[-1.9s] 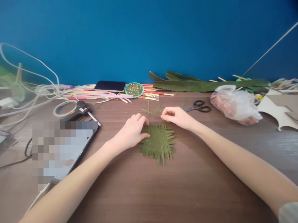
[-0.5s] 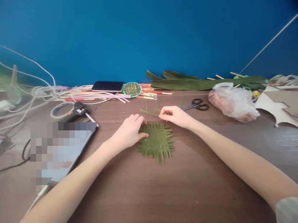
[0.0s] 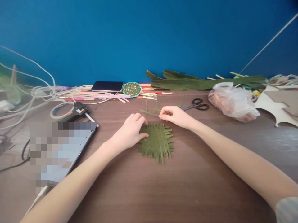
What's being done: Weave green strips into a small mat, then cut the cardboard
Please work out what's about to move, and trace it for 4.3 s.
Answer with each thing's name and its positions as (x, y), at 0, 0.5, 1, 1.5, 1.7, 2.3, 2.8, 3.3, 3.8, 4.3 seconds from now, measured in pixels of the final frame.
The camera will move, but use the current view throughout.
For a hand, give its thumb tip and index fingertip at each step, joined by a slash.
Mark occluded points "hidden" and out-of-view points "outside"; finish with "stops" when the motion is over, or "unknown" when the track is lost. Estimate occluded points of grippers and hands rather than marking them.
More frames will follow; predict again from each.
thin green leaf strip: (156, 115) (156, 115) (156, 114) (155, 115) (155, 115) (155, 117) (155, 118) (156, 121) (160, 125) (160, 126)
left hand: (146, 134)/(145, 128) (146, 134)/(146, 128) (146, 134)/(147, 127) (146, 134)/(148, 127) (146, 134)/(149, 126) (146, 135)/(149, 126) (146, 134)/(149, 125) (146, 134)/(151, 125) (147, 135)/(151, 124) (147, 134)/(148, 122)
right hand: (159, 117)/(163, 120) (159, 117)/(163, 120) (159, 117)/(163, 119) (159, 117)/(162, 120) (159, 118)/(162, 120) (159, 118)/(163, 121) (159, 119)/(162, 121) (159, 122)/(164, 123) (162, 127)/(167, 129) (165, 128)/(168, 129)

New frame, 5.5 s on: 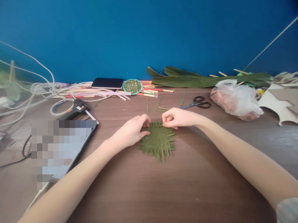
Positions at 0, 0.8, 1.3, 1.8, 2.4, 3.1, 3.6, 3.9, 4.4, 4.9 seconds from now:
thin green leaf strip: (162, 124) (164, 119) (163, 115) (163, 114) (162, 115) (162, 115) (162, 117) (161, 118) stops
left hand: (147, 132)/(148, 126) (148, 124)/(148, 128) (145, 121)/(146, 129) (145, 121)/(146, 129) (145, 121)/(146, 129) (145, 121)/(146, 129) (146, 122)/(146, 128) (145, 127)/(149, 128) (148, 127)/(150, 128) (149, 127)/(150, 128)
right hand: (166, 126)/(170, 127) (152, 116)/(154, 124) (158, 123)/(152, 123) (154, 125)/(152, 124) (153, 124)/(152, 124) (153, 125)/(154, 126) (152, 126)/(154, 127) (153, 125)/(153, 127) (154, 125)/(153, 126) (155, 124)/(156, 125)

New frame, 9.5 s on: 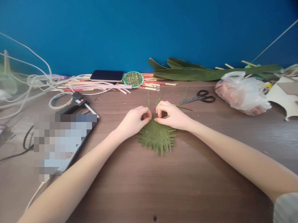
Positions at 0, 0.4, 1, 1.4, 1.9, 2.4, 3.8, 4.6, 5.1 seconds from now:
right hand: (156, 120)/(163, 119) (156, 120)/(163, 119) (155, 120)/(163, 119) (155, 120)/(163, 118) (155, 119)/(163, 118) (154, 114)/(159, 117) (156, 122)/(158, 118) stops

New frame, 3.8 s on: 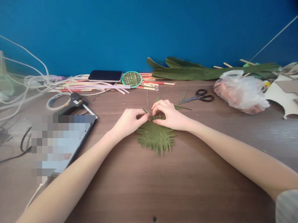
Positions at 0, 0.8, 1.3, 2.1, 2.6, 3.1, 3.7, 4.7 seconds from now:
right hand: (155, 122)/(156, 118) (155, 121)/(156, 118) (156, 120)/(156, 120) (157, 119)/(157, 118) (156, 119)/(157, 117) (156, 118)/(155, 118) (156, 116)/(160, 117) (157, 120)/(164, 119)

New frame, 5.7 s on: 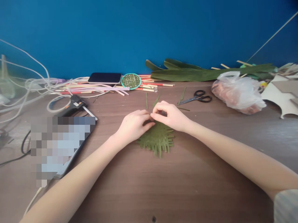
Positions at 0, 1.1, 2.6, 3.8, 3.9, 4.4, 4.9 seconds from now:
left hand: (152, 123)/(151, 123) (150, 120)/(150, 124) (148, 121)/(152, 123) (147, 121)/(151, 123) (147, 122)/(151, 123) (147, 122)/(151, 124) (144, 124)/(151, 126)
right hand: (152, 116)/(158, 120) (161, 117)/(158, 118) (158, 115)/(156, 111) (154, 119)/(154, 120) (154, 119)/(154, 120) (155, 118)/(155, 119) (157, 113)/(157, 115)

